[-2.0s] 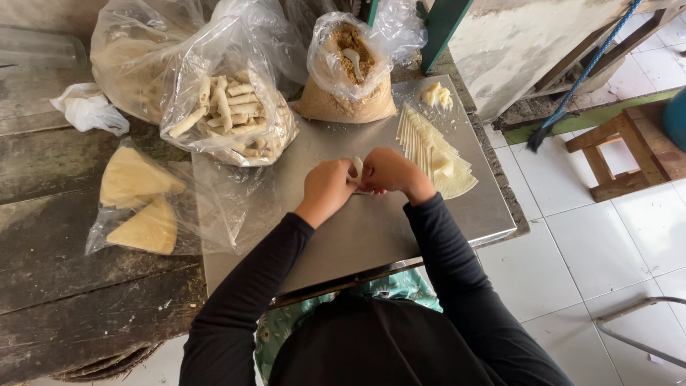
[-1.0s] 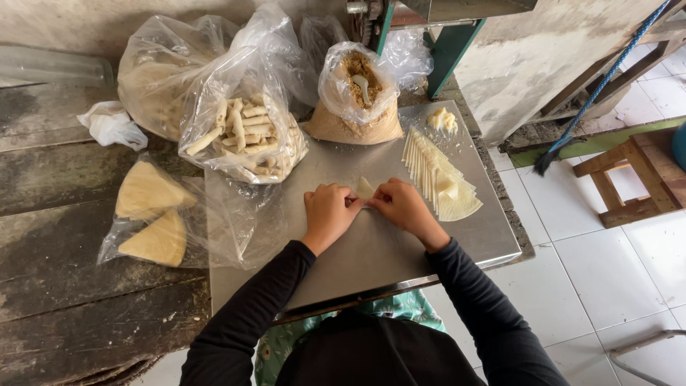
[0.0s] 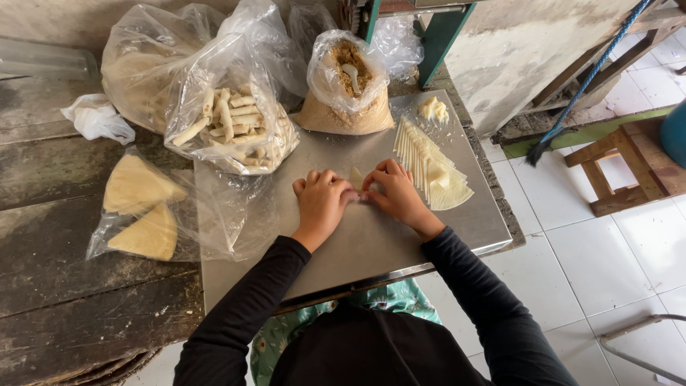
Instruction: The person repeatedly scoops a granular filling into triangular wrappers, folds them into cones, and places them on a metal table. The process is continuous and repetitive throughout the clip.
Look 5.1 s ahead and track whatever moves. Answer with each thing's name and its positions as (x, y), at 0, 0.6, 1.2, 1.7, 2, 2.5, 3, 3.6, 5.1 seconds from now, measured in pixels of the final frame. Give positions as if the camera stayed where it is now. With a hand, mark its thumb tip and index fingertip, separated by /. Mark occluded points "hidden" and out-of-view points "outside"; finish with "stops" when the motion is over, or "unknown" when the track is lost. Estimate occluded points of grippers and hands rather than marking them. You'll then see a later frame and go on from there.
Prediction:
triangular pastry wrapper: (357, 188) (359, 189) (231, 166) hidden hidden hidden hidden hidden hidden
clear plastic bag of pastry rolls: (230, 114) (230, 114) (230, 114) (227, 113) (206, 100) (238, 110) stops
triangular pastry wrapper: hidden hidden hidden hidden hidden hidden (450, 192) (451, 188) (366, 199)
left hand: (355, 193)/(350, 192) (349, 186)/(346, 169) (250, 168)/(217, 152) (164, 109)/(166, 110) (123, 46)/(128, 55) (226, 140)/(191, 127) (439, 195)/(439, 194) (432, 203)/(436, 199) (349, 198)/(348, 184)
right hand: (365, 197)/(366, 188) (364, 183)/(368, 167) (347, 178)/(349, 168) (247, 91)/(270, 73) (251, 24)/(248, 33) (426, 122)/(425, 105) (468, 196)/(461, 195) (447, 211)/(447, 201) (359, 78)/(359, 71)

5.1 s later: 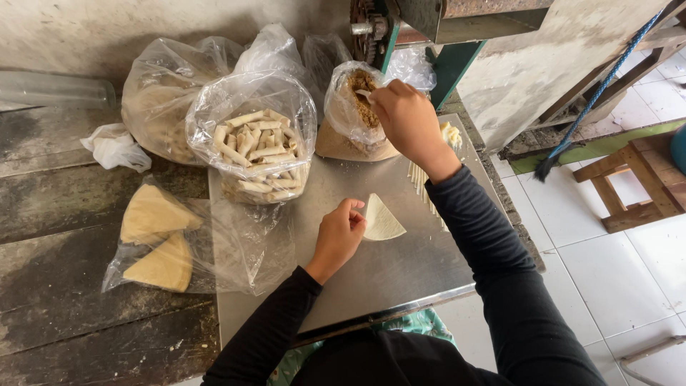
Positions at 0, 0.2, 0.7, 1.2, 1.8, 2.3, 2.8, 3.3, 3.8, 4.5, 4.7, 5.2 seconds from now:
small plastic spoon: (367, 95) (363, 86) (379, 87) (395, 86) (398, 215) (392, 234) (413, 221) (376, 98) stops
triangular pastry wrapper: (381, 222) (379, 222) (379, 219) (379, 218) (381, 221) (380, 220) (380, 219) (382, 219) (381, 215) (376, 209) stops
left hand: (364, 221)/(361, 207) (365, 223)/(360, 206) (367, 225)/(358, 205) (365, 227)/(358, 206) (367, 228)/(359, 208) (366, 227)/(359, 208) (366, 225)/(358, 208) (372, 228)/(366, 207) (372, 225)/(368, 223) (373, 226)/(371, 222) (374, 226)/(369, 224) (377, 232)/(371, 226)
right hand: (375, 104)/(374, 98) (369, 80)/(370, 75) (394, 73)/(389, 76) (434, 72)/(423, 75) (430, 208)/(421, 209) (417, 255)/(404, 244) (435, 241)/(430, 236) (401, 127)/(403, 111) (400, 227)/(408, 222) (387, 228)/(385, 216) (386, 230)/(382, 221) (389, 225)/(386, 215)

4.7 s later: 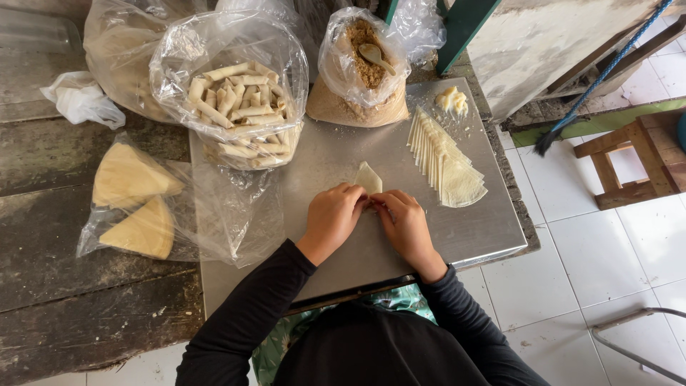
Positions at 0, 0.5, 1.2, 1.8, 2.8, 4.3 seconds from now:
left hand: (366, 201)/(361, 199) (369, 208)/(363, 201) (369, 201)/(361, 198) (365, 194)/(361, 193) (361, 188)/(357, 187) (363, 164)/(358, 160)
right hand: (379, 207)/(375, 196) (382, 201)/(380, 190) (374, 201)/(371, 196) (373, 193)/(374, 188) (373, 184)/(377, 183) (376, 154)/(383, 148)

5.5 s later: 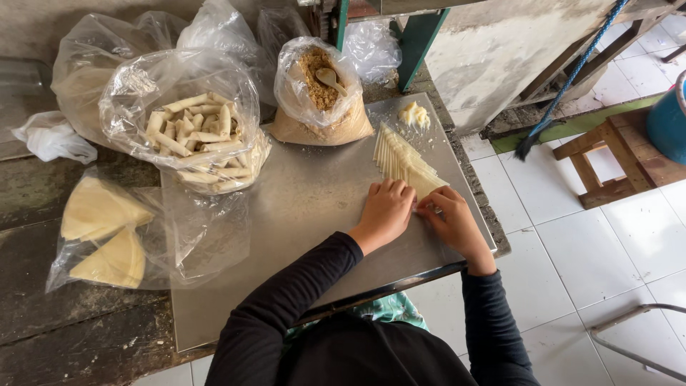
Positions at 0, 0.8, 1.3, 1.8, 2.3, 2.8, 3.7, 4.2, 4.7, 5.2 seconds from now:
small plastic spoon: (331, 80) (331, 80) (327, 77) (315, 53) (343, 66) (375, 164) (372, 206) (362, 84) (315, 75) (315, 75)
triangular pastry wrapper: (423, 190) (341, 179) (342, 196) stops
left hand: (406, 206)/(408, 201) (331, 186)/(330, 177) (334, 204)/(328, 187) (333, 205)/(326, 182) (330, 202)/(326, 184) (328, 202)/(324, 186) (329, 202)/(326, 187) (329, 202)/(329, 185) (338, 202)/(331, 198) (340, 203)/(335, 203)
right hand: (421, 210)/(421, 203) (347, 182)/(346, 176) (334, 91)/(343, 80) (318, 43)/(320, 38) (370, 48)/(365, 49) (412, 153)/(402, 152) (391, 226)/(382, 220) (385, 113)/(384, 106) (366, 202)/(375, 191) (367, 203)/(372, 199)

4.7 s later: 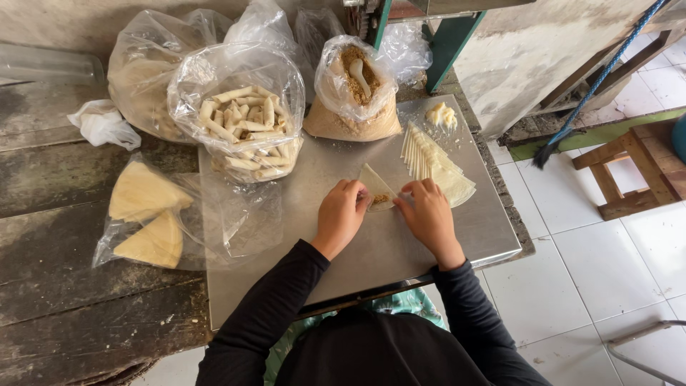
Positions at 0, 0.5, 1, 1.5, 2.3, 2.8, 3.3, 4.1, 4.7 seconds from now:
triangular pastry wrapper: (376, 190) (377, 189) (371, 185) (369, 183) (371, 190) (369, 188) (367, 185) (374, 195) (375, 207)
left hand: (369, 199)/(363, 195) (371, 199)/(366, 199) (370, 200)/(367, 199) (368, 213)/(367, 202) (368, 194)/(363, 197) (368, 194)/(361, 192) (364, 189)/(356, 189) (368, 198)/(364, 196) (367, 205)/(363, 205)
right hand: (397, 200)/(405, 190) (396, 201)/(402, 198) (382, 203)/(385, 192) (379, 205)/(374, 197) (376, 196)/(378, 192) (373, 194)/(380, 189) (375, 189)/(377, 186) (380, 195)/(382, 192) (381, 202)/(382, 199)

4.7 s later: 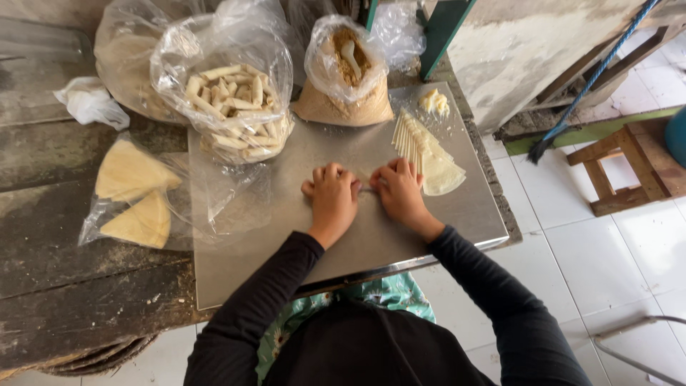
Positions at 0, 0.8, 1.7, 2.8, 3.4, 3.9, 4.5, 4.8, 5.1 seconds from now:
small plastic spoon: (350, 57) (350, 57) (350, 57) (350, 57) (353, 28) (363, 45) (400, 65) (394, 164) (384, 178)
triangular pastry wrapper: (367, 188) (358, 163) hidden hidden hidden hidden hidden hidden hidden
triangular pastry wrapper: hidden hidden (439, 166) (372, 173) stops
left hand: (358, 185)/(354, 185) (361, 170)/(351, 160) (425, 185)/(427, 180) (362, 174)/(356, 160) (358, 176)/(354, 164) stops
right hand: (373, 184)/(374, 181) (383, 128)/(386, 127) (434, 190)/(438, 180) (377, 74)/(373, 59) (349, 22)/(353, 21) (379, 21)/(371, 30) (439, 48)/(425, 52) (430, 145)/(416, 149) (410, 175)/(402, 174)

